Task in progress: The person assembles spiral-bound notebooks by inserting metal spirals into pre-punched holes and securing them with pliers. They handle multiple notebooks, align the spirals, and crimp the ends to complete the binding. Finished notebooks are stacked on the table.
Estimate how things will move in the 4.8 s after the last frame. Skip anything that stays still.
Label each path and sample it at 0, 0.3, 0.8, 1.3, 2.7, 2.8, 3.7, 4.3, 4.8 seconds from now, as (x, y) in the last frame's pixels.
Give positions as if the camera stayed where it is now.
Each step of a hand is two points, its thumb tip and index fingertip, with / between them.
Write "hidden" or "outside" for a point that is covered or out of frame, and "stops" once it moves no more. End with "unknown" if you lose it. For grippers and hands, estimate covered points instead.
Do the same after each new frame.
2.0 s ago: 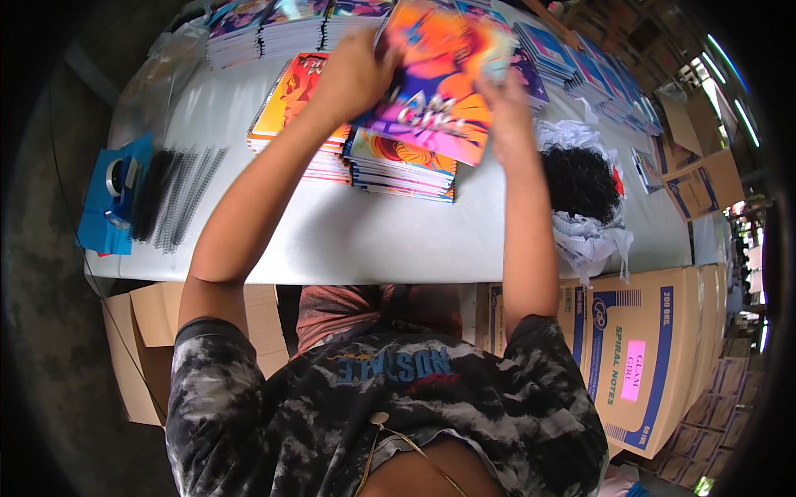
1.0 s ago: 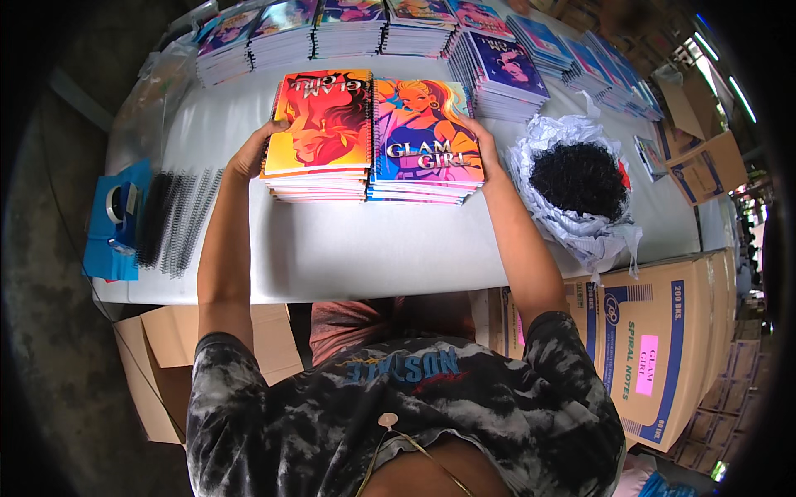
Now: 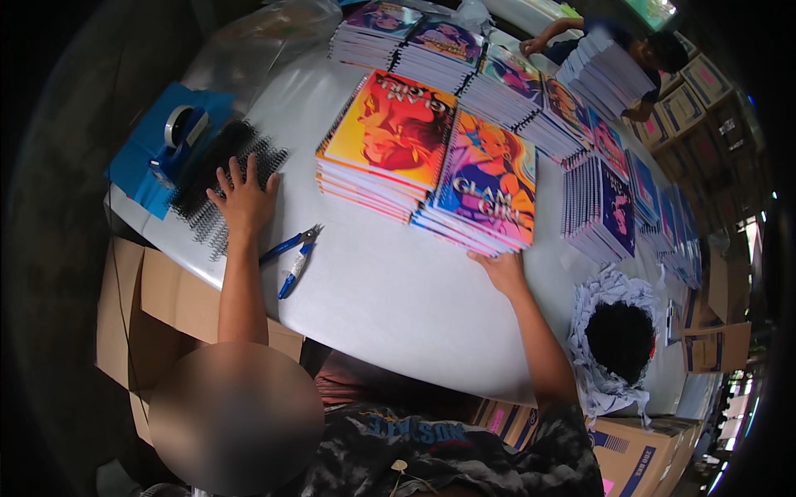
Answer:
stack of spiral notebooks with orange cover: (388, 139) (344, 95) (317, 67) stops
stack of spiral notebooks with orange-purple cover: (485, 186) (432, 132) (396, 91) stops
orange-purple Glam Girl spiral notebooks: (490, 174) (438, 117) (402, 76) stops
stack of unbound Glam Girl notebooks: hidden hidden hidden (191, 359) (191, 359) (191, 359) (212, 352) (184, 401) (214, 439)
left hand: (274, 177)/(248, 157) (271, 178)/(248, 158) (273, 179)/(250, 158) (238, 196)/(212, 169) (217, 343)/(250, 326) (218, 344)/(250, 326) (219, 337)/(226, 332) (184, 433)/(183, 408) (182, 479)/(179, 453)
right hand: (469, 252)/(475, 236) (427, 197)/(443, 181) (399, 146)/(425, 122) (418, 215)/(436, 184) unknown

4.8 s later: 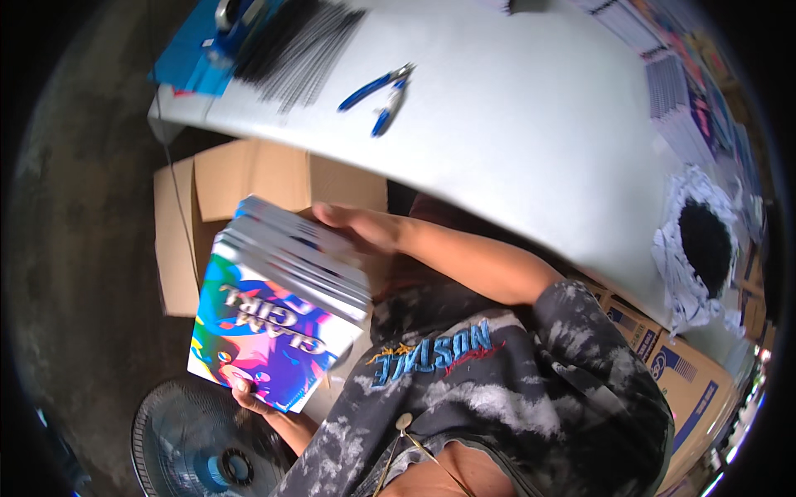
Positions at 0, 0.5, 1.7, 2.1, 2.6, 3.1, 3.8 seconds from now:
stack of unbound Glam Girl notebooks: (280, 311) (546, 44) (529, 43) stops
Glam Girl notebook with blue-pink back: hidden hidden (537, 143) (546, 165) (547, 154) (547, 155) (547, 163)
black spiral coil: hidden hidden hidden hidden (331, 27) (478, 80) (476, 87)
left hand: (239, 382)/(238, 351) (493, 2)/(497, 15) (484, 130)/(491, 102) (385, 70)/(387, 52) (350, 29)/(344, 12) (473, 76)/(457, 90) (485, 93)/(505, 62)
right hand: (318, 205)/(281, 225) (612, 80)/(579, 71) (570, 183)/(577, 169) (579, 193)/(581, 177) (584, 184)/(591, 161) (584, 185)/(588, 162) (579, 194)/(582, 172)

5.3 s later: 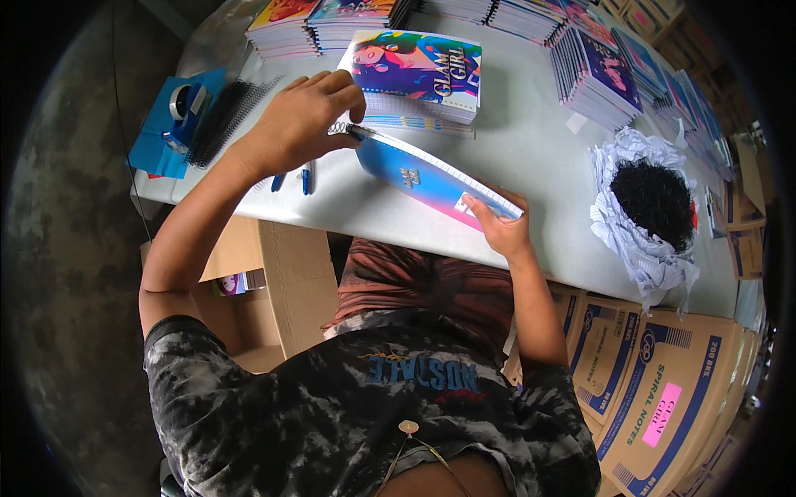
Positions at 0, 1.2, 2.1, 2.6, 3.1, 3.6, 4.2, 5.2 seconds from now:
Glam Girl notebook with blue-pink back: (429, 181) (412, 205) (401, 216) (406, 217) (407, 202) (407, 195) (404, 185) (510, 244)
black spiral coil: (341, 129) (320, 141) (340, 176) (334, 174) (337, 151) (367, 147) (382, 151) (552, 205)
left hand: (349, 132)/(363, 99) (380, 243)/(372, 177) (396, 263)/(360, 156) (407, 288)/(391, 186) (451, 164)/(410, 159) (426, 266)/(415, 183) (419, 279)/(416, 193) (510, 184)/(515, 175)
right hand: (467, 201)/(462, 180) (450, 218)/(447, 193) (435, 235)/(435, 205) (421, 231)/(415, 205) (434, 211)/(425, 201) (429, 218)/(430, 189) (435, 216)/(430, 187) (523, 189)/(522, 181)

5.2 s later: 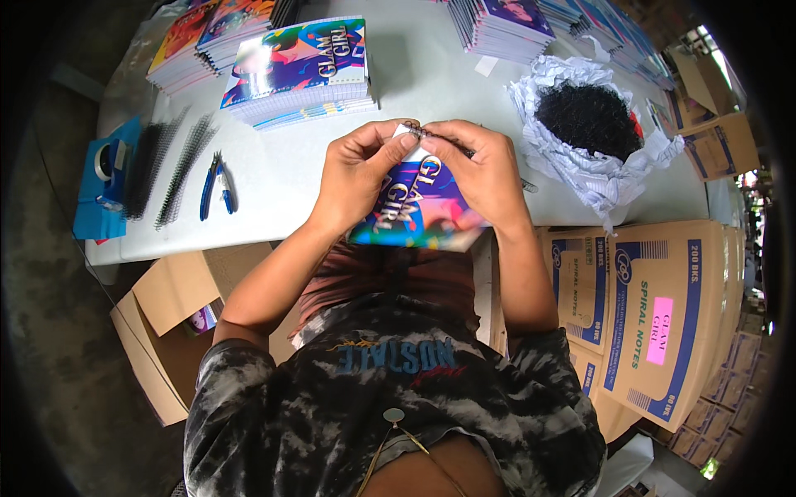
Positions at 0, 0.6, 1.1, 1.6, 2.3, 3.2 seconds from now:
Glam Girl notebook with blue-pink back: (429, 201) (435, 185) (438, 199) (461, 147) (463, 140) (463, 140)
black spiral coil: (463, 149) (457, 136) (459, 141) (487, 118) stops
Glam Girl notebook with blue-pink back: hidden hidden hidden (324, 97) (351, 180) (361, 178)
left hand: (408, 141)/(414, 131) (394, 127)/(401, 116) (393, 136)/(390, 119) (300, 126)/(314, 104) (287, 200)/(267, 124) (311, 189)/(312, 177)
right hand: (425, 142)/(425, 134) (417, 140)/(425, 121) (419, 142)/(423, 120) (399, 188)/(438, 113) (397, 186)/(396, 171) (553, 114)/(530, 105)

